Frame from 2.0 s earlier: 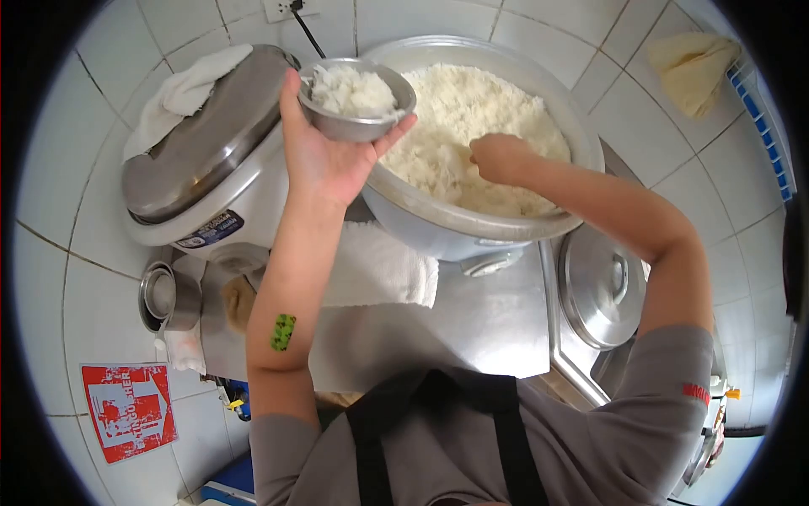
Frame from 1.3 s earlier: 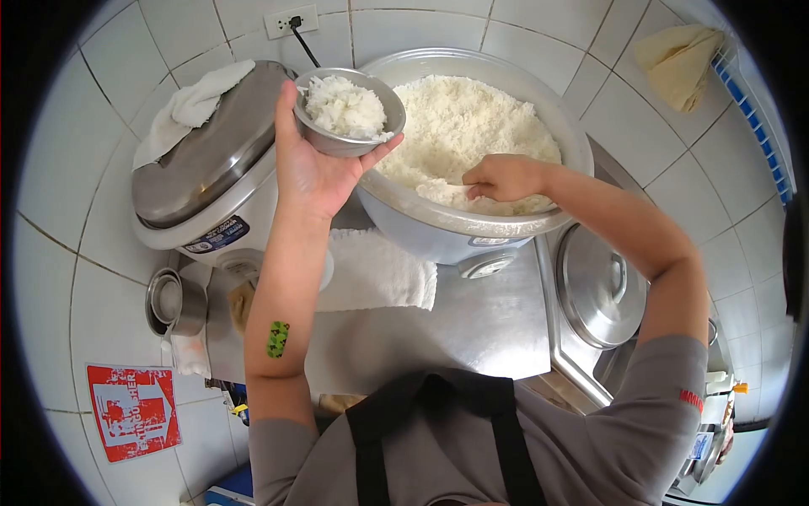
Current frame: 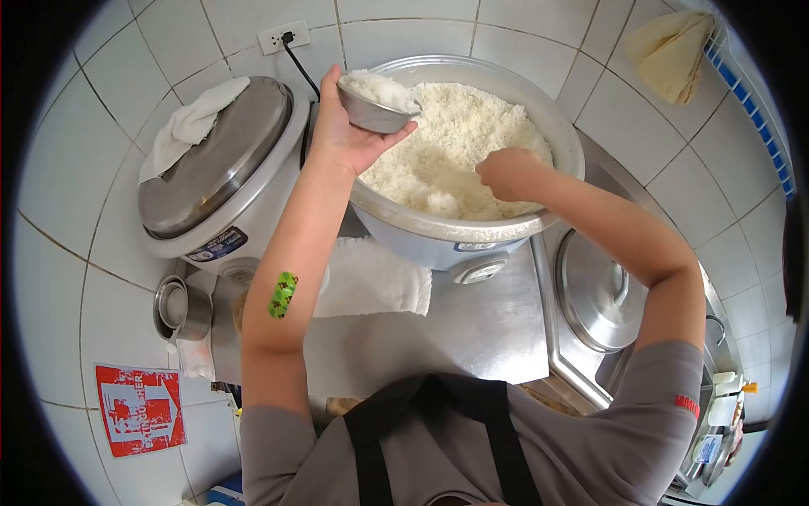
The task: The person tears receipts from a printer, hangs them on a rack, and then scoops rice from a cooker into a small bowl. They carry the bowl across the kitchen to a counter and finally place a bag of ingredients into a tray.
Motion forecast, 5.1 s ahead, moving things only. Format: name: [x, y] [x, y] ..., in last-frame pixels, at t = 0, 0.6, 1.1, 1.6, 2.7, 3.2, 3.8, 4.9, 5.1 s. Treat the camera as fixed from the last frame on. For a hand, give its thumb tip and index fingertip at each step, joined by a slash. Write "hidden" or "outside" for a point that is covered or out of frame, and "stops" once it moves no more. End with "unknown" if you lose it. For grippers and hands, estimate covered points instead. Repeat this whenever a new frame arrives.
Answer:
small metal bowl of rice: [378, 101] [361, 105] [412, 103] [403, 97] [419, 115] [437, 92] [421, 85] [437, 101] [431, 104]
white plastic rice paddle: [465, 181] [440, 195] [440, 94] [475, 106] [465, 86] [457, 72] [429, 82] [459, 74] [446, 79]
left hand: [338, 68]/[380, 84] [318, 68]/[359, 81] [380, 58]/[399, 78] [367, 67]/[404, 80] [386, 72]/[413, 90] [402, 47]/[441, 63] [387, 43]/[422, 61] [405, 54]/[448, 81] [402, 49]/[442, 76]
right hand: [502, 183]/[498, 182] [465, 197]/[476, 196] [474, 119]/[460, 106] [508, 120]/[495, 109] [497, 124]/[494, 126] [496, 87]/[495, 120] [471, 97]/[469, 130] [495, 89]/[504, 120] [486, 82]/[492, 112]

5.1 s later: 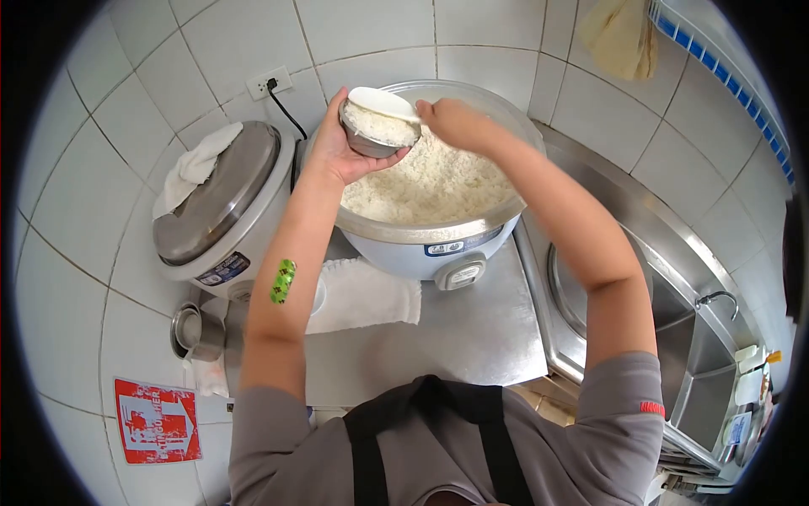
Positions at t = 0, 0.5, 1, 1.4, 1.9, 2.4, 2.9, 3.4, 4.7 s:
small metal bowl of rice: [379, 128] [359, 102] [380, 118] [403, 110] [314, 130] [190, 387] [197, 446] [194, 466] [480, 447]
white plastic rice paddle: [387, 105] [382, 82] [399, 69] [427, 94] [613, 213] [658, 217] [464, 55] [401, 63] hidden
large round steel rice cooker lid: [598, 278] [598, 278] [598, 278] [598, 278] [598, 278] [619, 255] [449, 146] [414, 142] [471, 265]
left hand: [346, 87]/[387, 102] [322, 75]/[360, 81] [347, 86]/[383, 95] [376, 82]/[409, 90] [279, 132]/[346, 117] [169, 406]/[178, 357] [182, 466]/[181, 426] [179, 480]/[179, 448] [456, 421]/[510, 432]
right hand: [418, 99]/[435, 124] [413, 101]/[415, 118] [430, 103]/[430, 116] [464, 108]/[459, 113] [617, 237]/[619, 233] [645, 236]/[648, 231] [473, 90]/[465, 76] [415, 93]/[413, 81] [552, 475]/[553, 471]

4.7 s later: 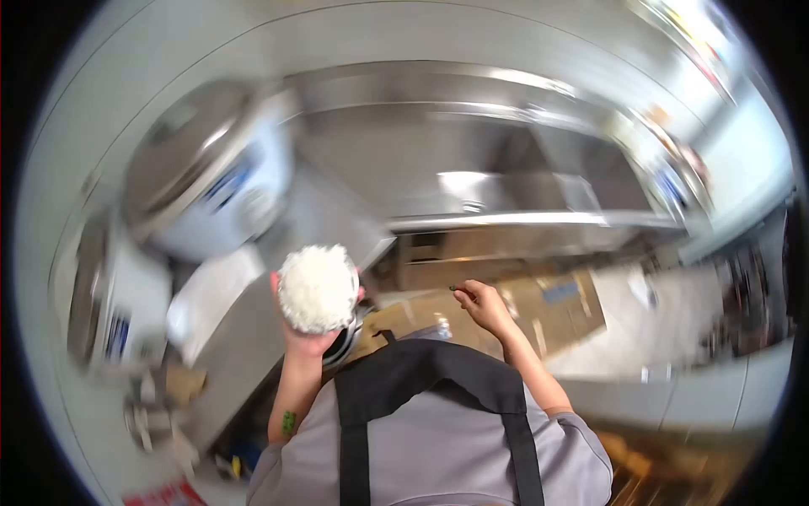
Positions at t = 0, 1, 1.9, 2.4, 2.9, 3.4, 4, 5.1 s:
small metal bowl of rice: [317, 290] [705, 247] [737, 258] [758, 288] [758, 297] [766, 335] [769, 364] [765, 371]
left hand: [276, 276]/[328, 259] [689, 238]/[691, 261] [727, 249]/[729, 263] [751, 282]/[752, 295] [754, 289]/[753, 299] [764, 329]/[762, 339] [766, 357]/[764, 366] [765, 366]/[764, 368]
right hand: [456, 297]/[457, 296] [653, 316]/[653, 323] [720, 298]/[719, 302] [739, 325]/[737, 329] [782, 318]/[782, 317] unknown

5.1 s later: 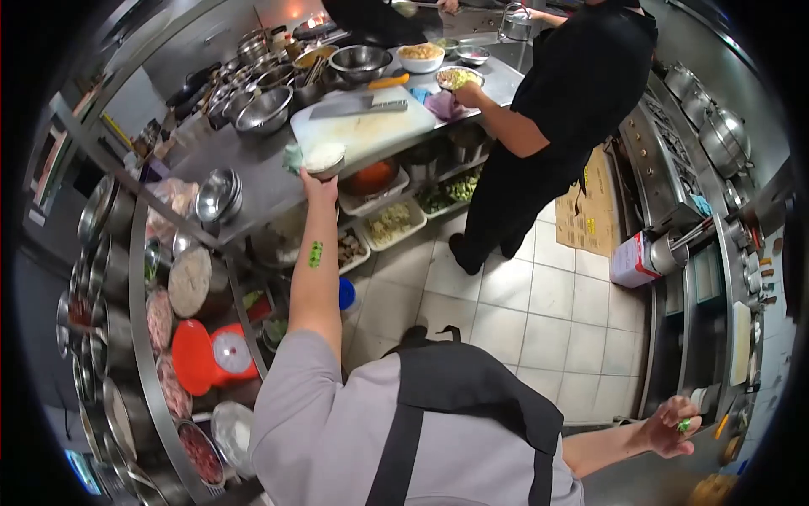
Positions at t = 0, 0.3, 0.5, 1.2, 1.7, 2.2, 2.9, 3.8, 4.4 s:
small metal bowl of rice: [324, 159] [320, 136] [323, 135] [329, 134] hidden hidden hidden hidden hidden
left hand: [300, 166]/[313, 156] [307, 145]/[313, 150] [316, 145]/[314, 149] [473, 314]/[479, 308] [484, 496]/[490, 495] outside outside outside outside
right hand: [688, 457]/[678, 434] [669, 448]/[657, 422] [657, 398]/[641, 387] [567, 399]/[566, 398] outside outside outside outside outside

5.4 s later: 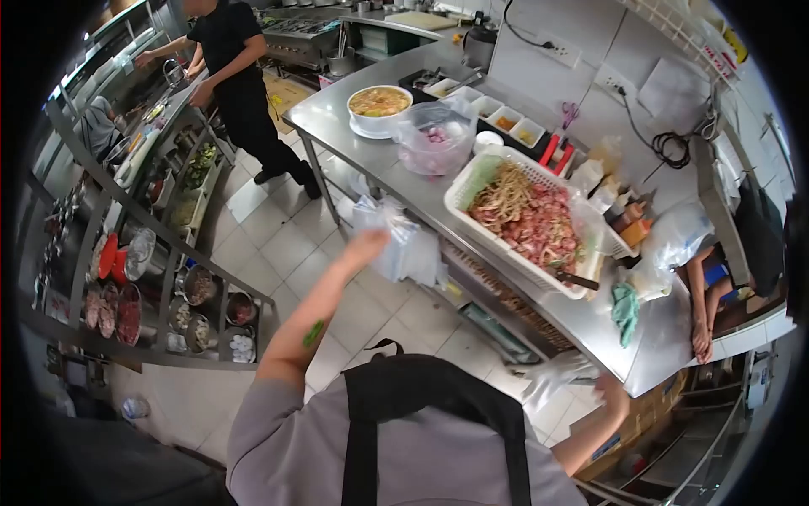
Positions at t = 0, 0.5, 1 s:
clear plastic bag of onions: [436, 138] [437, 136] [438, 156]
left hand: [388, 236]/[389, 242] [426, 147]/[429, 141] [431, 173]/[427, 167]
right hand: [598, 381]/[602, 376] [492, 157]/[491, 137] [474, 131]/[472, 126]

